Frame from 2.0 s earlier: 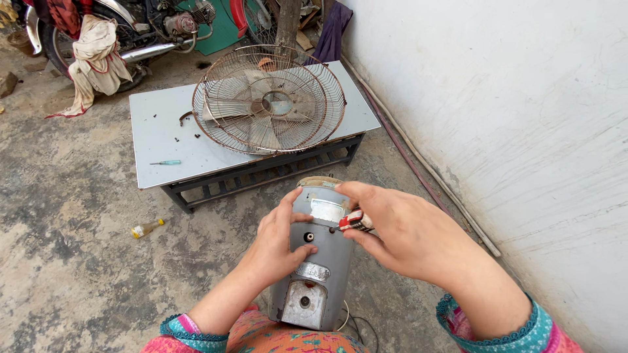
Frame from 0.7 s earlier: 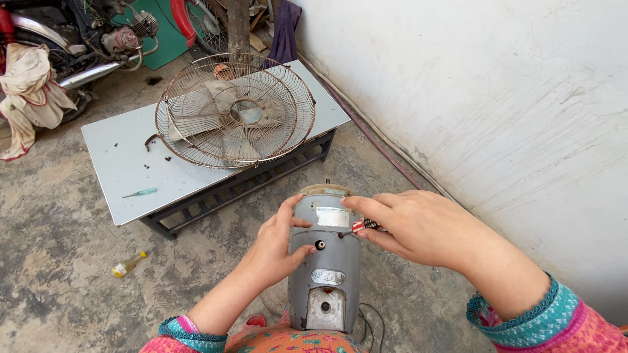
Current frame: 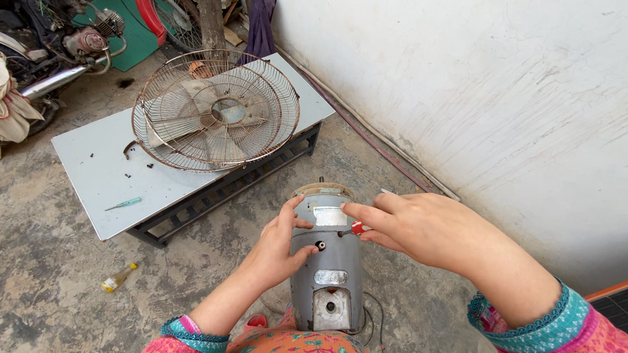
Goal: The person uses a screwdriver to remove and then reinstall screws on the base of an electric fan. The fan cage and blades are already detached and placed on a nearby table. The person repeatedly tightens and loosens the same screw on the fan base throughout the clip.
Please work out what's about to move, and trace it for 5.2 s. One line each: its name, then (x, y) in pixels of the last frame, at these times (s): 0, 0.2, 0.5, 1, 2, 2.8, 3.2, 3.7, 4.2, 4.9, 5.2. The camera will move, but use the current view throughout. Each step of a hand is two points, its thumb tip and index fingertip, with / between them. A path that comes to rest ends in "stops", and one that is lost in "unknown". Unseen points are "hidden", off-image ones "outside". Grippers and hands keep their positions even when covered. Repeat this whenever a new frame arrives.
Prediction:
screwdriver with red, white and black handle: (363, 227) (360, 228) (369, 222) (369, 222) (368, 220) (354, 228) (356, 231) (345, 236) (370, 231) (356, 234) (356, 233)
left hand: (314, 252)/(300, 196) (315, 251)/(300, 196) (315, 251)/(299, 195) (314, 251)/(298, 196) (312, 250)/(289, 194) (312, 251)/(289, 195) (312, 250)/(288, 195) (309, 250)/(284, 194) (309, 252)/(283, 196) stops
right hand: (365, 242)/(345, 208) (362, 241)/(349, 207) (374, 252)/(344, 228) (362, 253)/(348, 224) (376, 241)/(335, 227) (349, 236)/(342, 186) (350, 244)/(319, 209) (323, 247)/(357, 165) (343, 219)/(401, 187) (361, 252)/(316, 201) (368, 238)/(311, 242)

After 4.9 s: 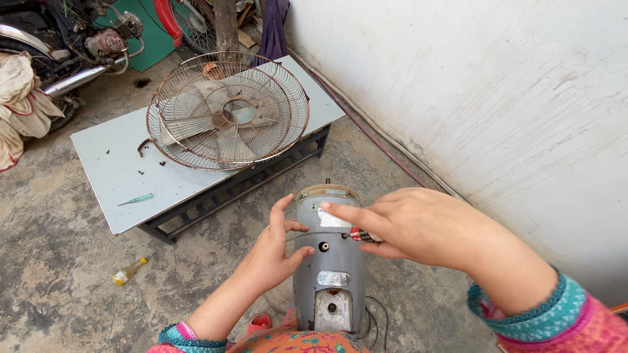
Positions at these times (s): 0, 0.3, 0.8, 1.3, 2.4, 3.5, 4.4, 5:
right hand: (368, 252)/(324, 200) (376, 238)/(319, 240) (352, 230)/(352, 169) (373, 246)/(334, 239) (379, 244)/(343, 226) (363, 225)/(383, 202) (372, 241)/(355, 206) (371, 243)/(351, 217)

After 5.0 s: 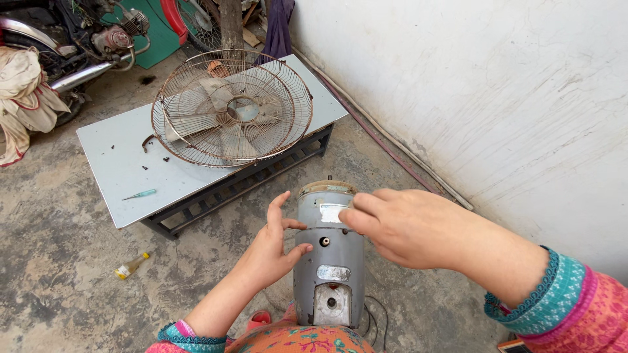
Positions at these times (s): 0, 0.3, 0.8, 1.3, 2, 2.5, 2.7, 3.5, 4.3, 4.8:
screwdriver with red, white and black handle: (357, 225) (355, 225) (353, 228) (359, 223) (369, 217) (368, 220) (360, 220) (360, 222) (364, 222) (366, 225)
left hand: (309, 249)/(284, 193) (310, 250)/(284, 195) (313, 256)/(287, 199) (326, 257)/(292, 206) (328, 257)/(291, 210) (327, 258)/(290, 208) (325, 256)/(291, 204) (322, 255)/(291, 201) (315, 259)/(281, 204) (316, 260)/(282, 205)
right hand: (370, 240)/(350, 215) (360, 240)/(364, 214) (356, 241)/(360, 212) (356, 231)/(356, 202) (374, 222)/(353, 199) (366, 224)/(340, 194) (360, 226)/(342, 193) (362, 230)/(347, 200) (371, 236)/(349, 202) (375, 240)/(357, 206)

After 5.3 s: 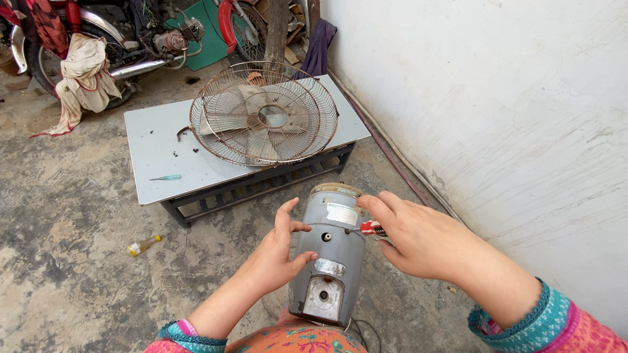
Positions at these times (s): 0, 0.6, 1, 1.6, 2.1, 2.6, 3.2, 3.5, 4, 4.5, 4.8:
screwdriver with red, white and black handle: (372, 228) (365, 227) (363, 225) (370, 228) (376, 225) (376, 224) (372, 216) (373, 216) (364, 232) (367, 222) (371, 226)
right hand: (381, 240)/(360, 200) (365, 236)/(343, 195) (358, 229)/(351, 187) (377, 242)/(358, 210) (379, 239)/(364, 200) (377, 238)/(364, 199) (363, 223)/(367, 185) (365, 223)/(368, 184) (377, 241)/(361, 239) (366, 235)/(341, 219) (371, 234)/(358, 202)

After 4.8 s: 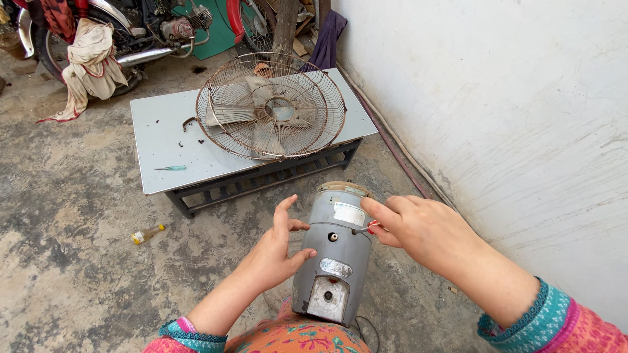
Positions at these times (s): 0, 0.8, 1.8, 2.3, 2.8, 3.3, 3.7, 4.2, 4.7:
right hand: (374, 234)/(362, 202) (367, 226)/(376, 188) (373, 242)/(364, 213) (375, 246)/(362, 223) (374, 247)/(360, 220) (376, 246)/(355, 213) (376, 246)/(356, 212) (375, 247)/(352, 210) (374, 244)/(353, 208)

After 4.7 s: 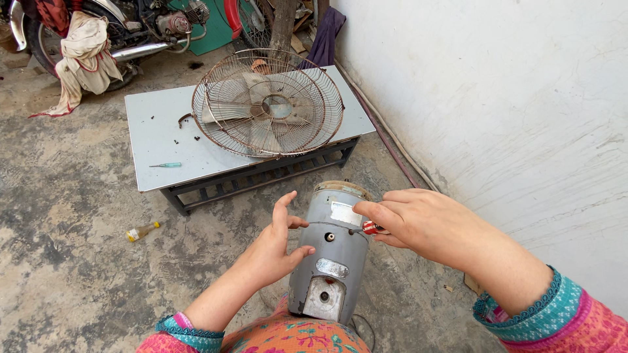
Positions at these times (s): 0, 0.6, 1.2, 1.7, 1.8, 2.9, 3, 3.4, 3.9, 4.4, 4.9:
screwdriver with red, white and black handle: (373, 227) (375, 227) (376, 227) (365, 223) (362, 224) (359, 234) (365, 236) (353, 234) (362, 234) (360, 218) (408, 235)
right hand: (376, 243)/(355, 206) (378, 242)/(360, 206) (378, 242)/(360, 205) (361, 229)/(366, 198) (359, 233)/(359, 205) (333, 228)/(336, 207) (340, 219)/(351, 207) (324, 244)/(327, 208) (338, 214)/(359, 197) (335, 208)/(335, 190) (422, 216)/(440, 196)

